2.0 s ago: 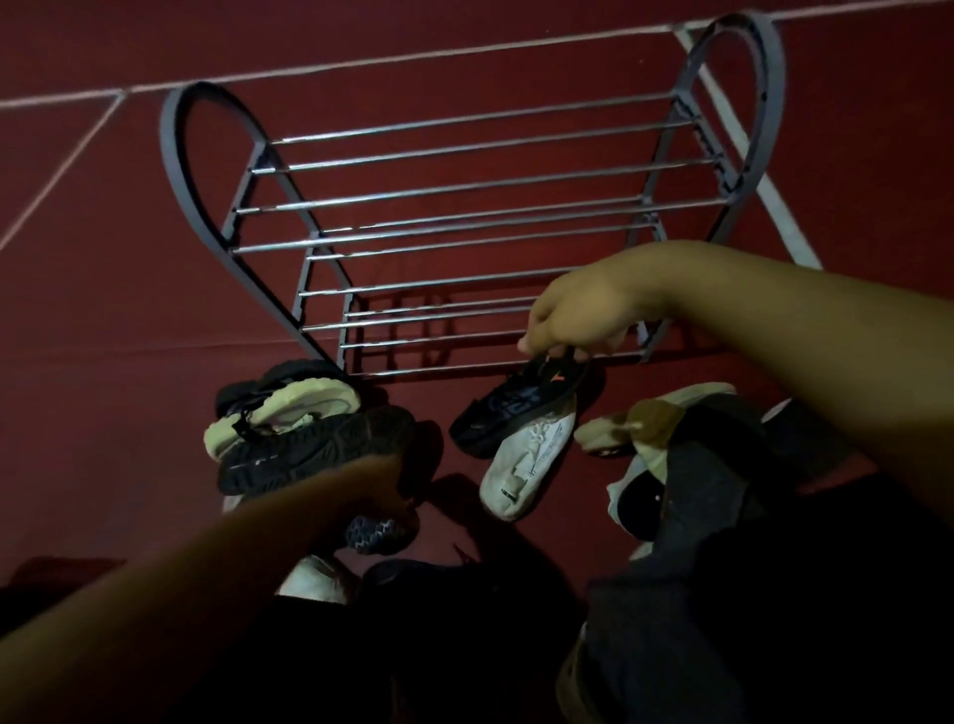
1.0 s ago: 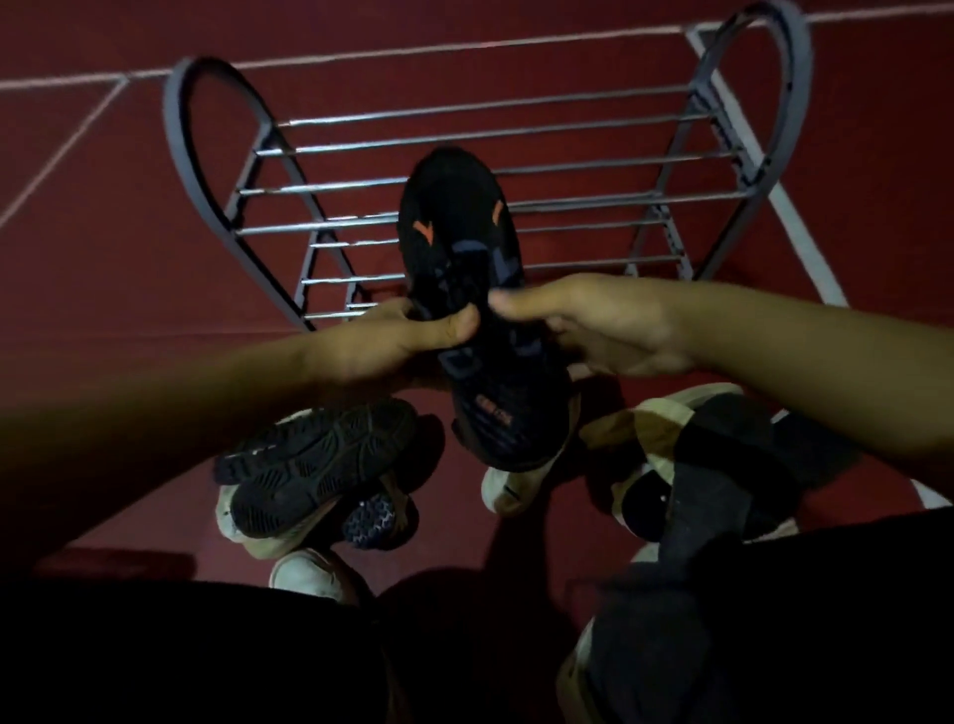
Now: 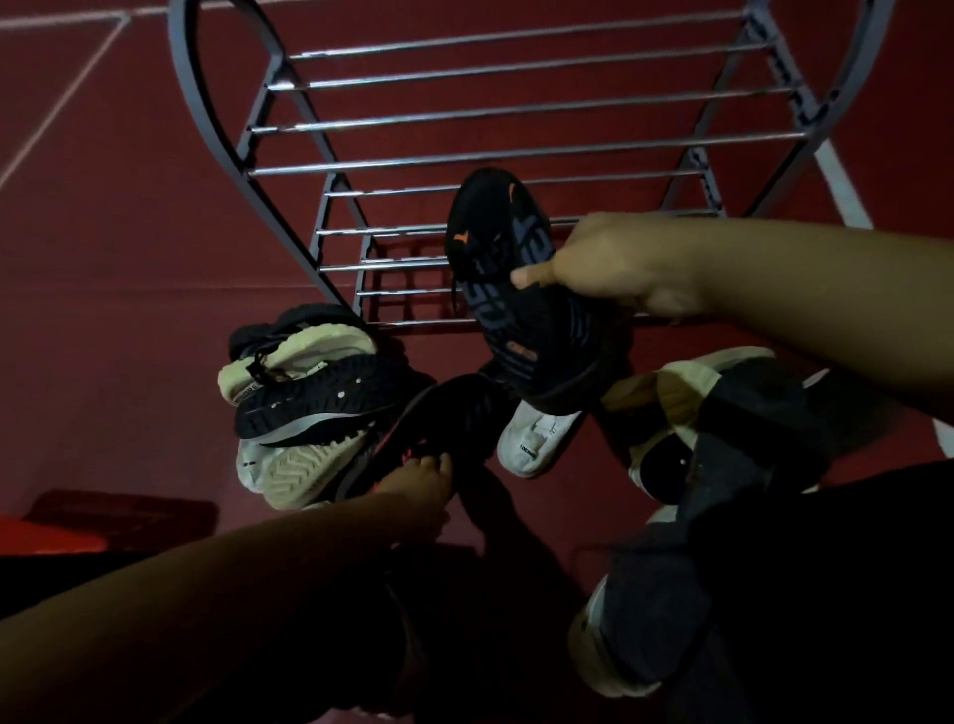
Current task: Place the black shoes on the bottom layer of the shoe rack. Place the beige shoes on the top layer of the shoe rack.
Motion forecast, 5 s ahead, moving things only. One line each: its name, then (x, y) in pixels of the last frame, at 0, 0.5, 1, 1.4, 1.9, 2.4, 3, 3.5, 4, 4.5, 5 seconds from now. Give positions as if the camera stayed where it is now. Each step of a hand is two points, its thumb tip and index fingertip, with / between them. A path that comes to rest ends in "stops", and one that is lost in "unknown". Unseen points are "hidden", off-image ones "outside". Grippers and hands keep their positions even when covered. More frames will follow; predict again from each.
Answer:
black sneaker with blue lettering and orange marks: (519, 291) (655, 330) (587, 444) (574, 468) (573, 479) (557, 544) stops
black slip-on shoe with red stripe: (425, 440) (408, 466) stops
black sneaker with green marks and white rim: (320, 400) (320, 400) (304, 405) (316, 396) (323, 376) (416, 372) (591, 441) (591, 438) (584, 434) (572, 433) (579, 443)
black and grey mesh sneaker: (291, 325) (291, 325) (291, 325) (291, 325) (291, 325) (291, 325) (291, 325) (308, 315) (293, 363) (393, 307) (460, 350)
beige knit sneaker with lime accent: (316, 467) (316, 467) (316, 467) (316, 467) (316, 467) (316, 467) (350, 439) (338, 457) stops
left hand: (446, 510)/(438, 459) (388, 469)/(370, 453) (373, 410)/(350, 366) (359, 410)/(346, 371) (340, 338)/(333, 331) (401, 337)/(427, 345) (358, 405)/(343, 419) (288, 318)/(264, 291) (322, 369)/(317, 360) (371, 275)/(402, 277) (353, 449)/(347, 410)
right hand: (507, 277)/(519, 293) (650, 322)/(666, 333) (586, 450)/(600, 450) (579, 429)/(601, 439) (559, 444)/(568, 468) (391, 406)/(423, 389) (585, 450)/(607, 453) (589, 463)/(590, 469) (581, 452)/(594, 451) (556, 449)/(569, 454) (585, 443)/(633, 444)

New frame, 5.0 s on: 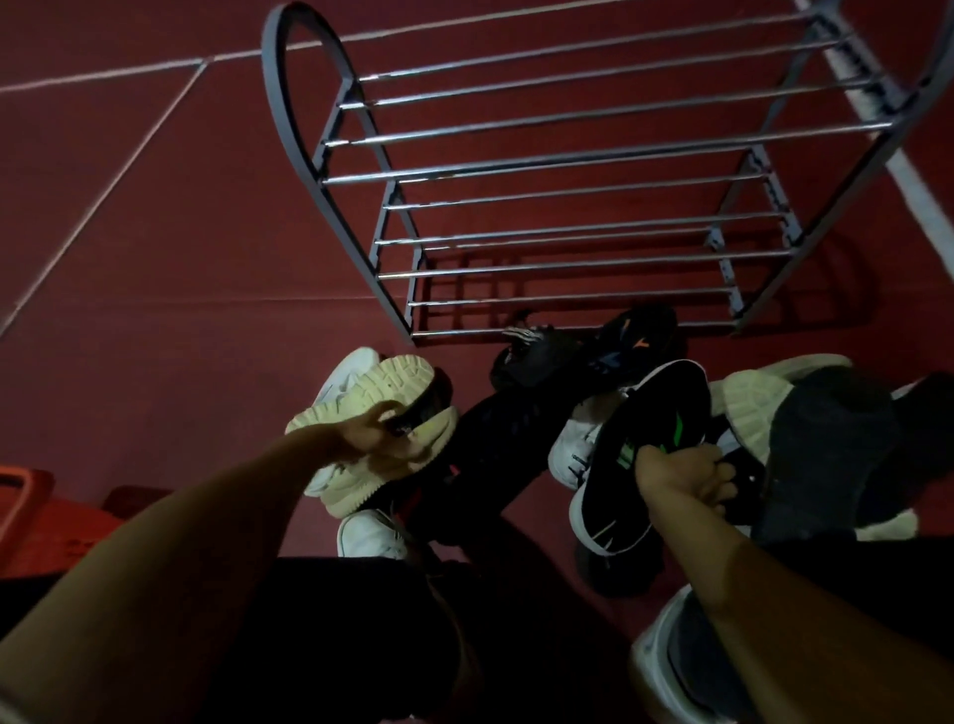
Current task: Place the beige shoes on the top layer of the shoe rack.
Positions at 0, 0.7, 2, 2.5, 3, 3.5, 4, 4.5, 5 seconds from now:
black sneaker with green marks and white rim: (641, 455) (657, 470) stops
beige knit sneaker with lime accent: (391, 466) (572, 360) (578, 412) (557, 448) (550, 442) stops
chunky beige sneaker with grey panels: (362, 403) (377, 402) (431, 414) (506, 445) (510, 438) (507, 448) stops
chunky beige sneaker with grey panels: (756, 411) (756, 411) (756, 411) (756, 411) (758, 410) (746, 406) (705, 385) (631, 425) (676, 574)
left hand: (405, 455)/(398, 417) (436, 316)/(427, 337) (459, 383)/(442, 406) (497, 413)/(485, 451) (509, 407)/(495, 437) (510, 413)/(494, 441) (506, 412)/(490, 424) stops
right hand: (645, 457)/(698, 460) (537, 385)/(531, 397) (555, 455)/(559, 439) (535, 470)/(539, 473) (713, 402)/(746, 379) (738, 432)/(778, 385) (683, 395)/(719, 356) (601, 377)/(602, 331) (689, 485)/(649, 466)

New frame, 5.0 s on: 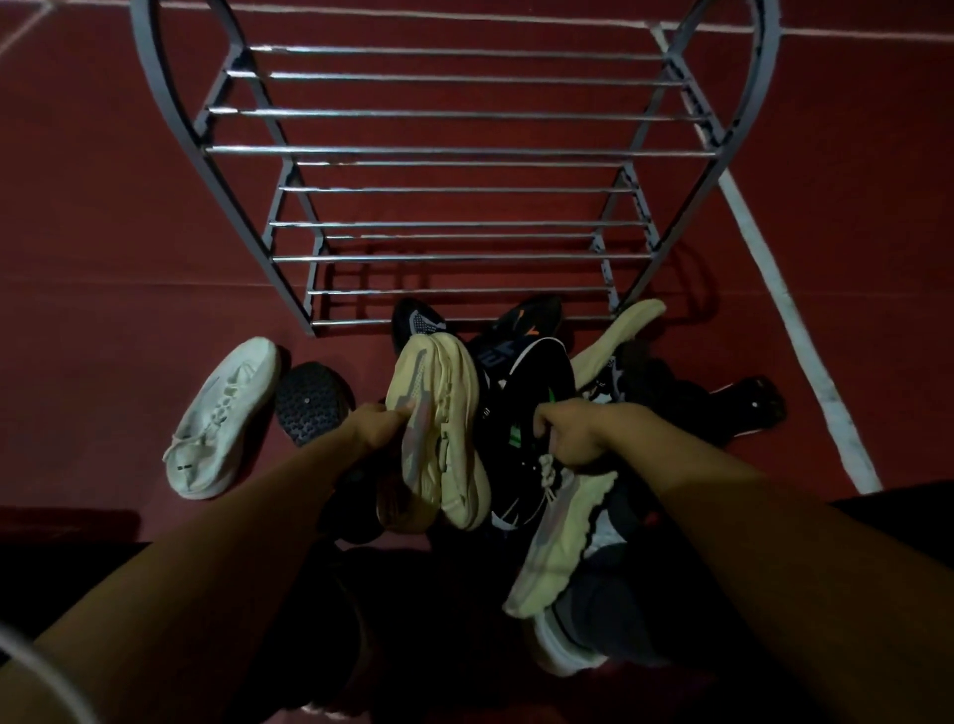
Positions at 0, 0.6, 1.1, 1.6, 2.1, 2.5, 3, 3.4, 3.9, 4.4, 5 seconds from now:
beige knit sneaker with lime accent: (461, 433) (461, 433) (461, 433) (461, 433) (461, 433) (461, 433) (461, 433) (461, 433) (448, 439) (451, 407) (441, 441)
chunky beige sneaker with grey panels: (413, 433) (413, 434) (405, 310) (338, 50) (314, 55) (294, 60) (273, 54) (285, 56) (270, 65) stops
chunky beige sneaker with grey panels: (562, 537) (533, 524) (511, 212) outside (425, 48) (400, 52) (353, 66) stops
left hand: (414, 398)/(398, 416) (411, 401)/(396, 423) (400, 268)/(409, 279) outside/(334, 22) (388, 89)/(341, 68) (316, 131)/(298, 90) (303, 91)/(266, 111) (319, 108)/(294, 22) (458, 396)/(420, 349) (442, 356)/(428, 358) (433, 393)/(422, 400)
right hand: (571, 455)/(539, 441) (579, 517)/(586, 492) (477, 215)/(506, 218) outside (411, 126)/(461, 77) (371, 124)/(402, 57) (336, 135)/(351, 83) (388, 155)/(378, 37) (564, 368)/(579, 372) (579, 388)/(579, 392) (577, 350)/(591, 374)

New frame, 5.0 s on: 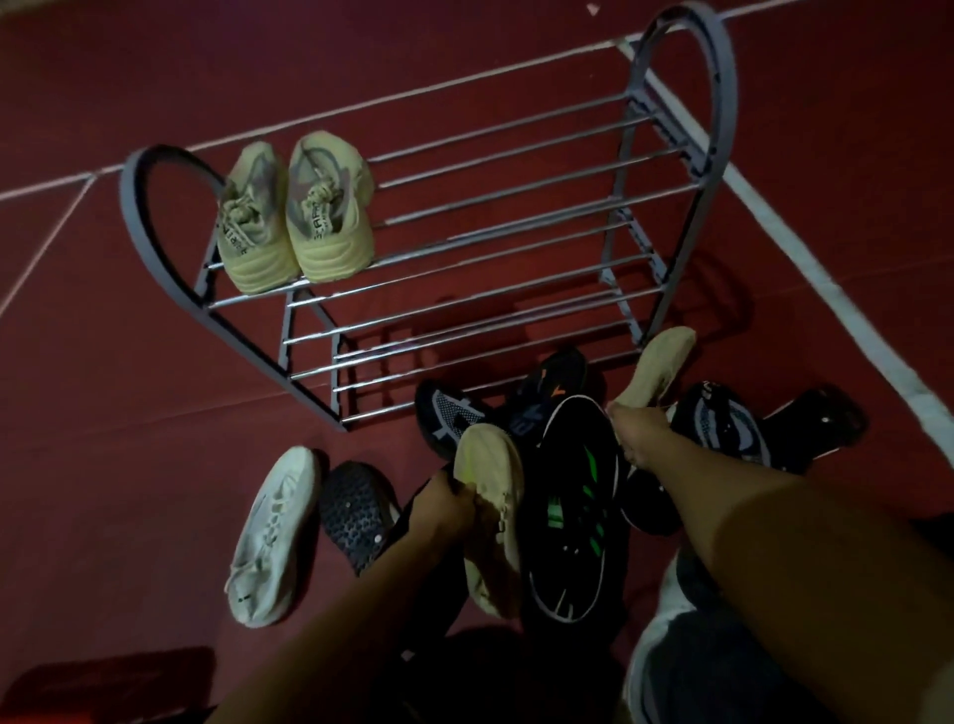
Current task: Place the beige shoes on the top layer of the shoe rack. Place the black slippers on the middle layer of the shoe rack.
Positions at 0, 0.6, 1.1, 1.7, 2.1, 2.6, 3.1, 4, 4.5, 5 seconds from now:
black slip-on shoe with red stripe: (398, 590) (398, 590) (398, 590) (398, 590) (398, 590) (398, 590) (398, 590) (411, 619) (403, 537) (423, 556)
beige knit sneaker with lime accent: (490, 515) (504, 145) (473, 170) (463, 155) (407, 178) (408, 183) (406, 190) stops
beige knit sneaker with lime accent: (651, 381) (771, 235) (614, 34) (534, 147) (488, 168) stops
white knit sneaker with green marks and patterned sole: (650, 500) (650, 500) (650, 500) (650, 500) (650, 500) (650, 500) (650, 500) (660, 463) stops
left hand: (467, 482)/(459, 489) (435, 112)/(448, 131) (513, 262)/(464, 184) (527, 223)/(506, 196) (458, 235)/(428, 221) (440, 269)/(430, 235) (402, 426)/(390, 413) (432, 575)/(444, 600) (399, 511)/(429, 522) (425, 544)/(438, 564)
right hand: (609, 403)/(630, 422) (681, 289)/(672, 323) (570, 174)/(592, 197) (515, 190)/(590, 160) (463, 228)/(522, 167) (452, 235)/(522, 172) (482, 374)/(493, 367) (610, 461)/(641, 457) (600, 489)/(668, 479) (580, 467)/(673, 493)

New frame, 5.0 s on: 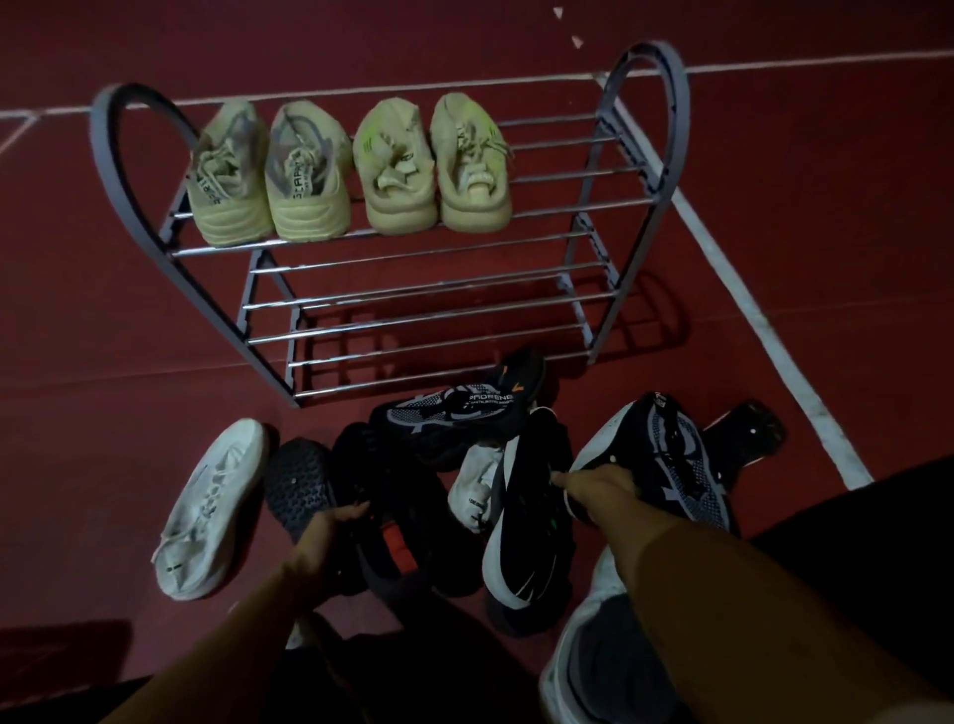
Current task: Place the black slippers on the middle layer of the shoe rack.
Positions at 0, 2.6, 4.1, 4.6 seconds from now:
black slip-on shoe with red stripe: (380, 515) (342, 418) (278, 293) (270, 289)
black slip-on shoe with red stripe: hidden (688, 379) (353, 295) (340, 284)
white knit sneaker with green marks and patterned sole: (604, 455) (546, 439) stops
left hand: (378, 514)/(389, 534) (333, 424)/(342, 435) (336, 323)/(292, 294) (310, 335)/(273, 285)
right hand: (533, 453)/(614, 485) (684, 409)/(678, 430) (335, 342)/(376, 296) (326, 315)/(356, 290)

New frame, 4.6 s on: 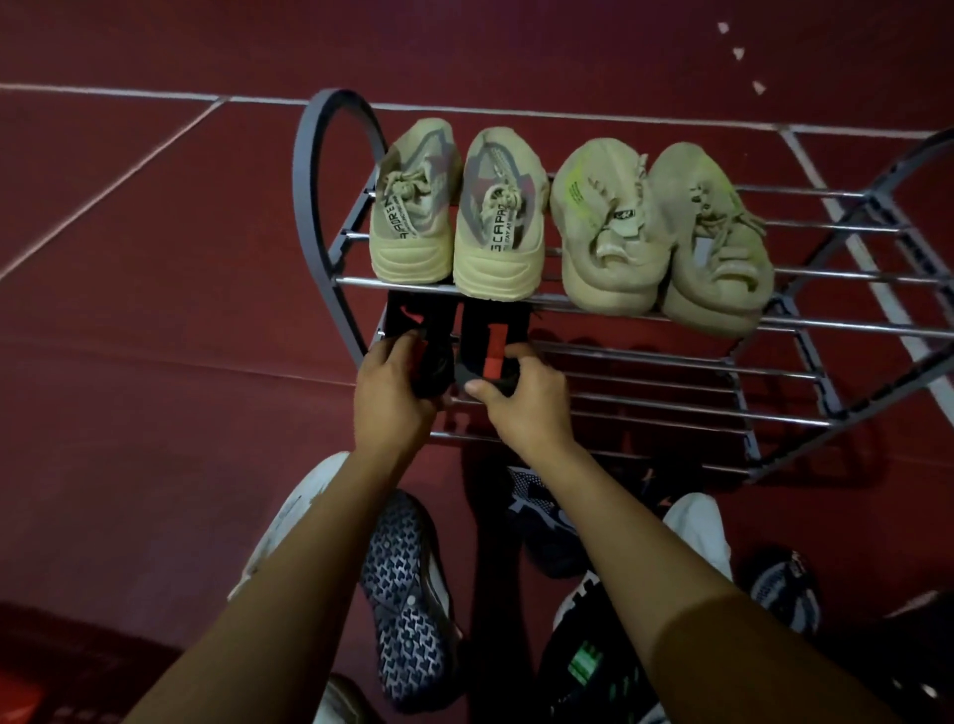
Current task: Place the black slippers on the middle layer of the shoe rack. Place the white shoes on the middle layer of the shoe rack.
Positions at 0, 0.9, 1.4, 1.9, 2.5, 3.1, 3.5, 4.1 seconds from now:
black and grey mesh sneaker: (544, 515) (544, 515) (566, 548) (607, 596) stops
white knit sneaker with green marks and patterned sole: (408, 600) (461, 575) (465, 565) (468, 559) (481, 554) (469, 565) (502, 542) (558, 555)
white knit sneaker with green marks and patterned sole: (698, 540) (698, 540) (698, 540) (698, 540) (698, 540) (698, 540) (698, 540) (667, 582)
white lace-up sneaker: (291, 522) (291, 522) (291, 522) (291, 522) (300, 526) (361, 530) (358, 538) (358, 538)
left hand: (444, 394)/(417, 331) (448, 590)/(470, 623) (442, 562)/(501, 584) (461, 605)/(484, 635) (290, 565)/(258, 574) (414, 605)/(375, 609) (517, 573)/(491, 555) (566, 592)/(558, 567)
right hand: (469, 379)/(504, 353) (585, 572)/(612, 482) (597, 600)/(603, 591) (472, 597)/(507, 569) (497, 593)/(529, 554) (485, 598)/(514, 562) (517, 574)/(515, 561) (688, 655)/(692, 668)

